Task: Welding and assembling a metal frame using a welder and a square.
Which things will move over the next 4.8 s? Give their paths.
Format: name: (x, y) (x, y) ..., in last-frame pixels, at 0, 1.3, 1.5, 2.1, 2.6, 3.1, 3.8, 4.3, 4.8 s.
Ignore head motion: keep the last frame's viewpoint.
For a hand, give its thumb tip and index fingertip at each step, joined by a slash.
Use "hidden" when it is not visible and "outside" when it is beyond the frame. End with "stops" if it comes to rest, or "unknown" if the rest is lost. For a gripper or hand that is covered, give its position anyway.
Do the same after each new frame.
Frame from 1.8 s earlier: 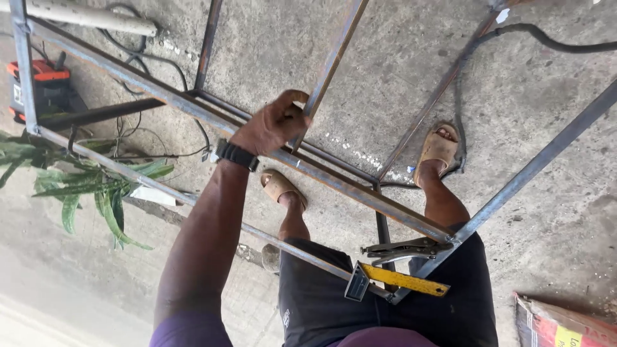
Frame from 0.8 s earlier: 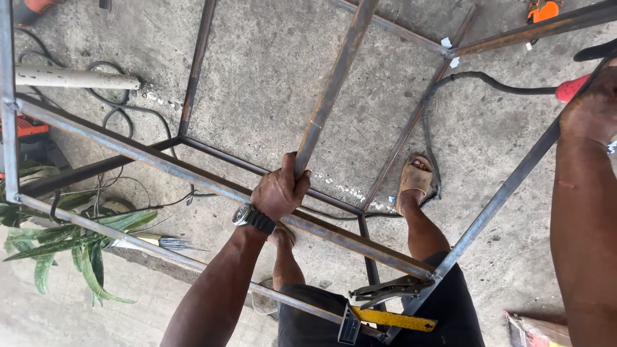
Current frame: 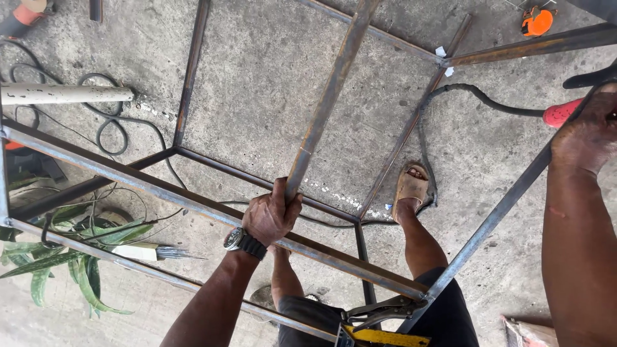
short steel angle bar: (330, 94) (326, 93) (330, 81) (348, 69) (350, 71) (350, 66) (352, 66) (347, 70) (340, 79)
red welding electrode holder: (583, 108) (603, 91) stops
left hand: (299, 198)/(286, 186) (298, 199)/(284, 188) (298, 198)/(284, 188) (300, 205)/(288, 192) (301, 207)/(290, 193) (296, 198)/(290, 189) (301, 198)/(289, 196) (304, 201)/(284, 205) (301, 200)/(282, 206)
right hand: (611, 94)/(577, 112) (534, 135)/(553, 126) (404, 75)/(396, 61) (360, 41)/(357, 41) (358, 43)/(358, 46) (359, 46)/(345, 35) (361, 43)/(358, 45) stops

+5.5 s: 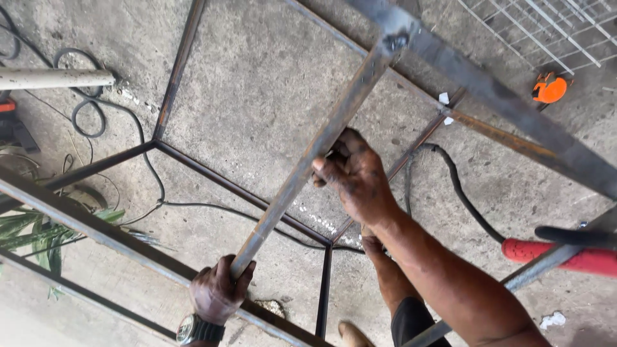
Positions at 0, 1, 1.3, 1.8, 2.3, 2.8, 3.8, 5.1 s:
right hand: (318, 164)/(319, 146) (396, 134)/(415, 109) (359, 120)/(386, 42) (341, 155)/(330, 124) (317, 152)/(317, 140) (315, 151)/(317, 139) unknown

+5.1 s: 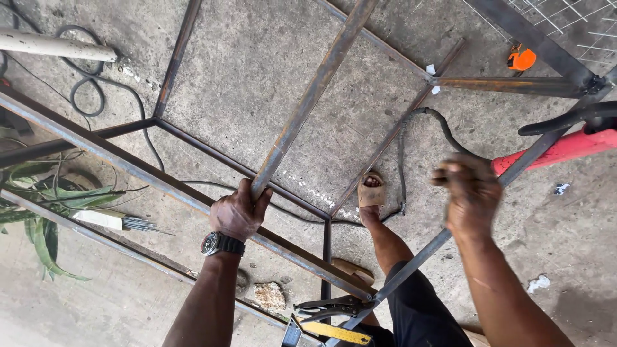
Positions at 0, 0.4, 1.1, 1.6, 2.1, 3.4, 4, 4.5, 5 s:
short steel angle bar: (316, 87) (314, 83) (300, 96) (309, 91) (325, 105) (350, 104) (339, 91) stops
clear safety glasses with orange tips: hidden hidden hidden (408, 266) (371, 121) (337, 85) (338, 109) stops
left hand: (272, 196)/(250, 193) (270, 191)/(248, 190) (267, 187)/(245, 189) (263, 196)/(244, 199) (267, 197)/(253, 199) (268, 207)/(251, 206) (263, 202)/(255, 202) stops
right hand: (452, 166)/(455, 159) (537, 200)/(529, 202) unknown

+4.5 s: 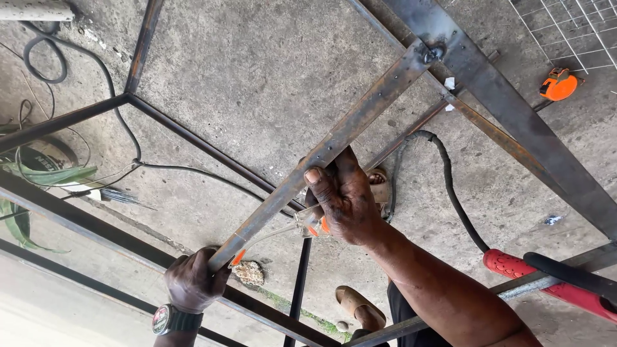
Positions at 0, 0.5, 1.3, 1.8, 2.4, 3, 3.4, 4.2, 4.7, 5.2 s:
clear safety glasses with orange tips: (307, 225) (306, 224) (305, 231) (306, 240) (312, 223) (314, 220) (318, 219) (316, 219) (313, 228) (313, 221)
left hand: (225, 261)/(217, 252) (228, 265)/(219, 255) (228, 259)/(215, 256) (237, 249)/(220, 241) (238, 248)/(219, 238) (236, 249)/(221, 233) (237, 253)/(212, 236) (237, 253)/(217, 257) (230, 247)/(220, 254) (230, 246)/(220, 234)
right hand: (311, 173)/(310, 160) (313, 171)/(313, 162) (304, 183)/(302, 171) (307, 190)/(301, 167) (318, 165)/(312, 152) (321, 162)/(316, 151) (323, 161)/(317, 149) (321, 163)/(311, 143) (306, 171)/(298, 156) (316, 166)/(314, 155)

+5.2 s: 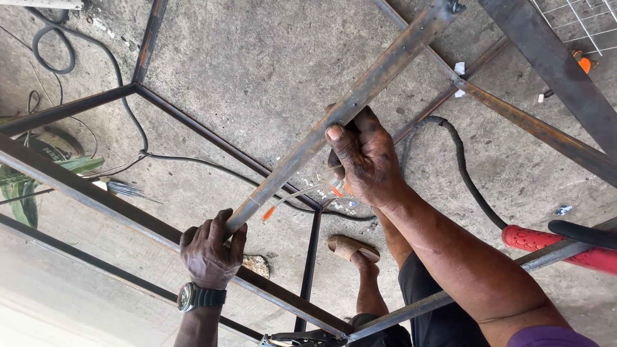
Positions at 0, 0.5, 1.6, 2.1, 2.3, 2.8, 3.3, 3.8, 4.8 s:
short steel angle bar: (337, 118) (340, 114) (341, 114) (340, 114) (340, 115) (339, 115) (339, 115) (337, 114) (324, 123)
clear safety glasses with orange tips: (330, 187) (332, 184) (333, 184) (332, 184) (333, 183) (334, 182) (334, 182) (336, 180) (350, 189)
left hand: (241, 224)/(231, 212) (244, 226)/(227, 203) (243, 226)/(228, 204) (244, 227)/(228, 204) (244, 227)/(227, 204) (243, 227)/(228, 205) (243, 227)/(227, 205) (243, 230)/(223, 220) (246, 234)/(224, 238)
right hand: (333, 129)/(330, 120) (337, 124)/(333, 116) (338, 123)/(334, 117) (338, 123)/(333, 113) (338, 124)/(335, 116) (338, 123)/(334, 116) (338, 123)/(335, 114) (341, 122)/(335, 115) (345, 129)/(337, 105)

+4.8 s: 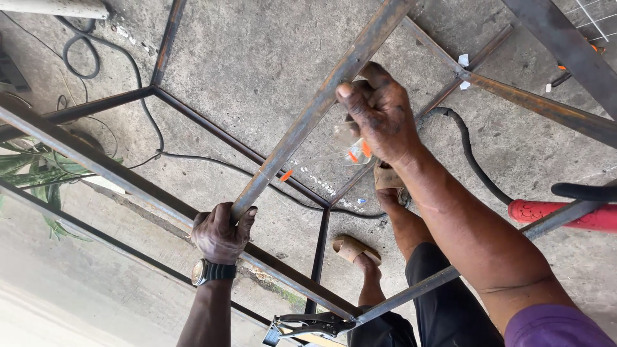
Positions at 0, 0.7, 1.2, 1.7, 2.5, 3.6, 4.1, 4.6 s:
short steel angle bar: (326, 96) (277, 132) (265, 154) (253, 180) (275, 119) (295, 102) (291, 104) (286, 114)
red welding electrode holder: (574, 212) (574, 212) (574, 212) (574, 212) (574, 212) outside outside outside
clear safety glasses with orange tips: (351, 152) outside outside outside (463, 238) hidden hidden hidden
left hand: (254, 211)/(233, 216) (250, 201)/(229, 204) (252, 197)/(232, 198) (254, 202)/(236, 199) (248, 195)/(226, 200) stops
right hand: (343, 90)/(337, 73) (516, 317)/(485, 293) outside/(438, 346) outside (464, 239)/(473, 231) (597, 216)/(596, 207) outside (598, 339)/(598, 333)

